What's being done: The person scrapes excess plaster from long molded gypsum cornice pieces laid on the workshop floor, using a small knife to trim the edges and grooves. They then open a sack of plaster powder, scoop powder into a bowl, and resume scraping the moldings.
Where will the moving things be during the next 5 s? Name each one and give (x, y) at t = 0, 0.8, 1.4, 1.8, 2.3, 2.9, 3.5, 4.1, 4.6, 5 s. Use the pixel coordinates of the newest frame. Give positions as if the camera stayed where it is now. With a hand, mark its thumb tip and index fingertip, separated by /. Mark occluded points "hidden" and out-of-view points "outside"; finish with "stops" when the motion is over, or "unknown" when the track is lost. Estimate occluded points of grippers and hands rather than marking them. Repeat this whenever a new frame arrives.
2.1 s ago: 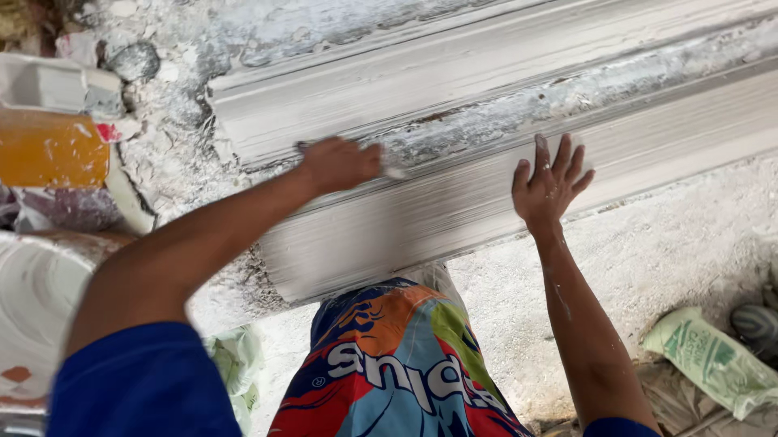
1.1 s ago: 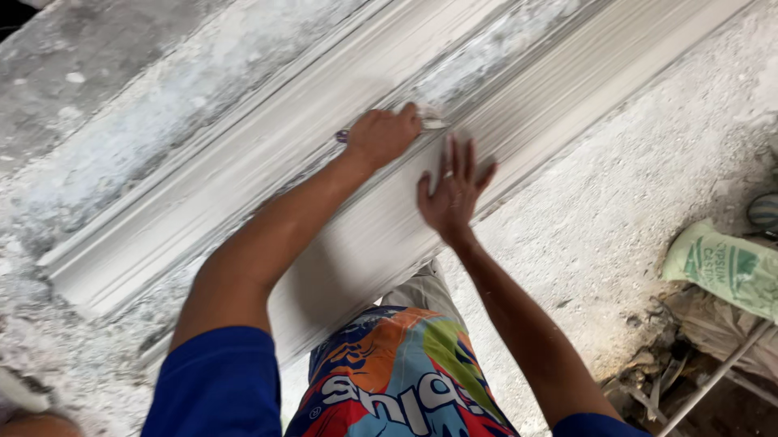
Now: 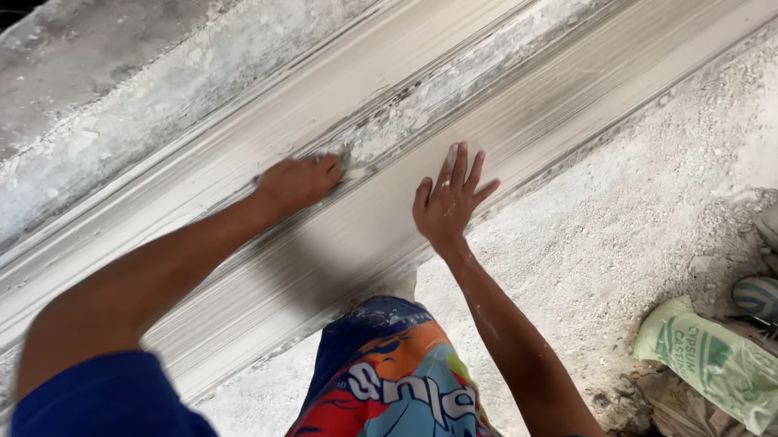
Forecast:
small putty knife: (331, 170) (515, 52) outside outside outside outside outside (695, 63) (728, 40) (708, 60)
left hand: (322, 182)/(332, 167) (515, 60)/(521, 51) (605, 4)/(588, 2) outside outside outside outside (700, 89)/(692, 77) (737, 55)/(712, 68) (715, 78)/(708, 67)
right hand: (430, 178)/(457, 148) (587, 89)/(616, 64) outside outside outside outside outside outside (774, 29)/(741, 32) outside

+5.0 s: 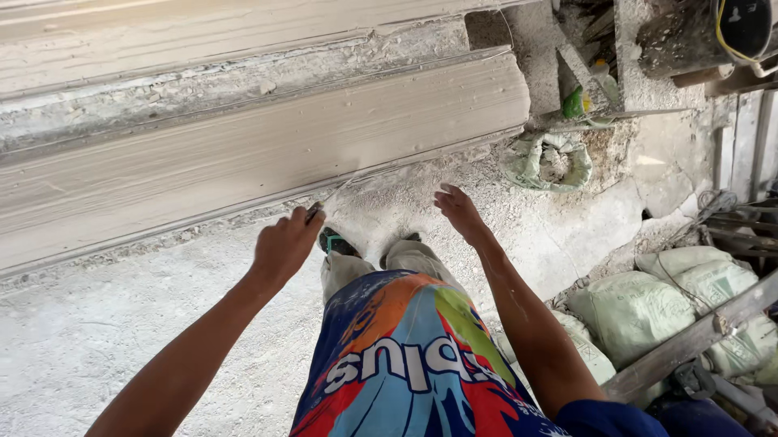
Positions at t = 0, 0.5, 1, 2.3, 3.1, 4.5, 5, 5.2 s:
small putty knife: (322, 205) (317, 202) (359, 191) (475, 160) (336, 187) (148, 237) (94, 252) (21, 273)
left hand: (322, 223)/(325, 212) (314, 218)/(311, 208) (354, 211)/(360, 198) (475, 174)/(482, 162) (366, 176)/(340, 185) (183, 236)/(164, 242) (104, 258)/(105, 258) (54, 273)/(43, 274)
right hand: (438, 192)/(438, 182) (422, 184)/(421, 184) (443, 185)/(440, 181) (507, 144)/(507, 152) (393, 151)/(373, 118) (259, 181)/(232, 157) (260, 170)/(236, 145) (169, 198)/(140, 178)

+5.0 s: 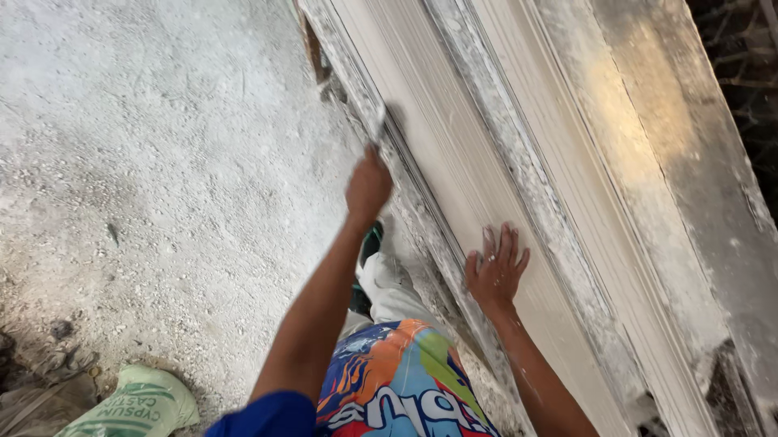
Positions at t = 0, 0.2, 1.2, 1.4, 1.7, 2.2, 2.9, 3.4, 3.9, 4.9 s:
small putty knife: (378, 134) (352, 82) outside outside outside outside outside outside outside outside
left hand: (377, 144)/(370, 139) (358, 108)/(349, 96) outside outside outside outside outside outside outside outside
right hand: (473, 250)/(488, 227) (438, 187)/(449, 162) outside outside outside outside outside outside outside outside

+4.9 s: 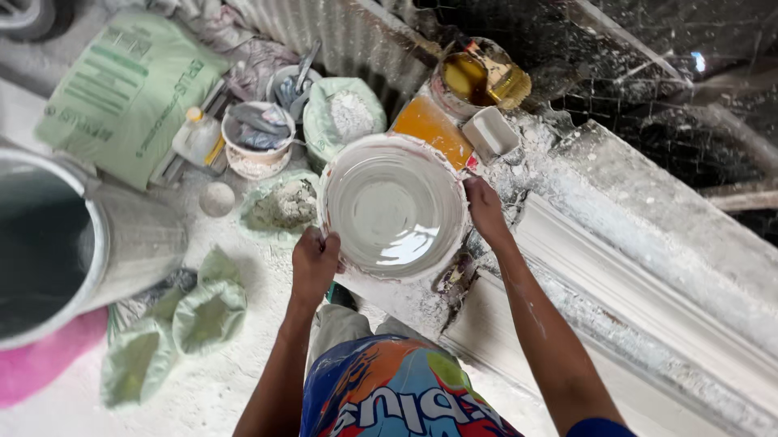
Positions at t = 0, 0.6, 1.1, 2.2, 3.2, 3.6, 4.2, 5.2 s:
plaster-coated orange bucket: (393, 208) (382, 221) (368, 228) (375, 222) (384, 203) stops
orange plastic scraper sheet: (433, 130) (438, 122) (453, 110) (449, 105) (455, 111) (448, 108) (445, 116) (449, 145)
plaster-stained maroon scraper sheet: hidden (420, 140) (420, 140) (420, 140) (414, 106) (385, 116) (396, 134) (395, 131)
left hand: (336, 232)/(329, 249) (331, 244)/(330, 251) (319, 247)/(322, 251) (317, 245)/(318, 260) (251, 155)/(259, 181) (360, 111)/(358, 108) (374, 119)/(371, 112) (384, 114)/(382, 107)
right hand: (466, 183)/(459, 184) (453, 154)/(457, 148) (477, 135)/(483, 128) (426, 155)/(433, 146) (428, 123)/(436, 122) (436, 121)/(451, 102) (459, 139)/(463, 130) (463, 154)/(469, 151)

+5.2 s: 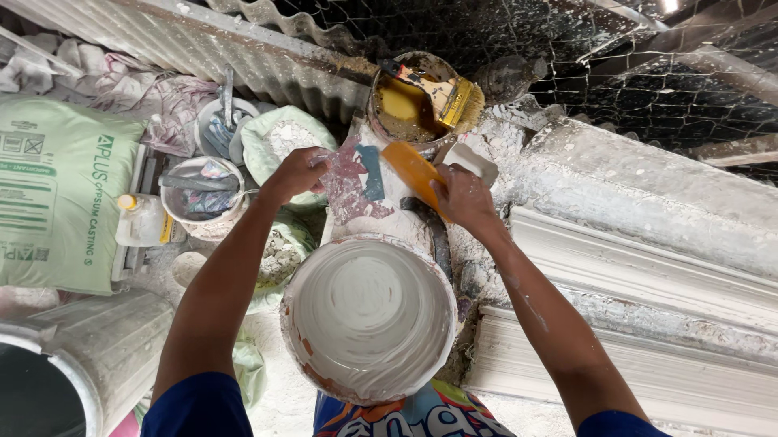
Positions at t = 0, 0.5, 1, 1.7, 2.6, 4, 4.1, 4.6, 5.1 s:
plaster-coated orange bucket: (368, 318) (368, 318) (368, 318) (368, 318) (375, 275) (395, 199) stops
orange plastic scraper sheet: (416, 176) (417, 157) (386, 167) (391, 182) (392, 164) hidden hidden hidden hidden
plaster-stained maroon scraper sheet: (353, 183) (361, 184) (376, 194) hidden hidden hidden hidden hidden hidden
left hand: (334, 160)/(328, 147) (338, 172)/(317, 158) (353, 172)/(341, 169) (310, 190)/(310, 185) (308, 291)/(307, 309) (291, 371)/(297, 355) (290, 405)/(302, 386) outside outside
right hand: (435, 182)/(439, 174) (438, 176)/(442, 167) (409, 192)/(401, 174) (411, 210)/(413, 190) (436, 216)/(445, 227) (425, 311)/(430, 298) (383, 337)/(379, 324) (311, 412)/(300, 390) outside/(238, 430)

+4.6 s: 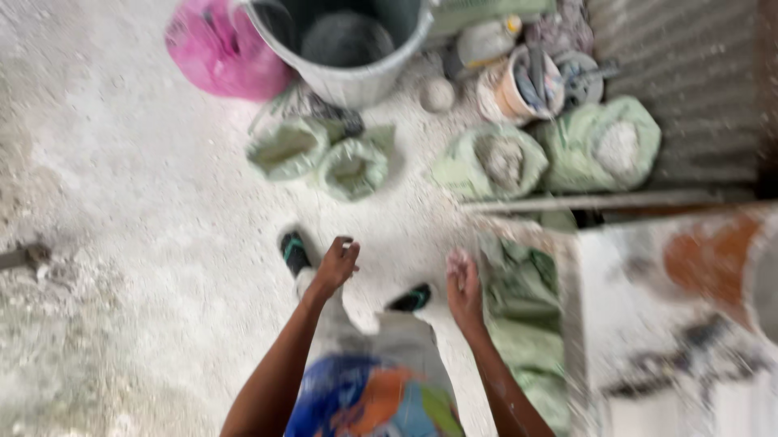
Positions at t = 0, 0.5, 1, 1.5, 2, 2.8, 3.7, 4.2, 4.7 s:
open green sack of plaster powder: (288, 148) (293, 152) (302, 168) (434, 276) (663, 344) (647, 346) (639, 363) (723, 386) (765, 351)
left hand: (358, 243)/(351, 240) (271, 152)/(265, 167) (294, 173)/(300, 171) (385, 239)/(400, 225) (668, 294)/(672, 280) (652, 298)/(616, 276) (657, 321)/(622, 294) (772, 356)/(747, 326) outside
right hand: (451, 269)/(458, 250) (333, 210)/(338, 203) (377, 215)/(382, 210) (516, 291)/(536, 277) (718, 403)/(756, 410) (679, 399)/(717, 413) (597, 348)/(624, 336) (717, 364)/(724, 346) (635, 313)/(696, 293)

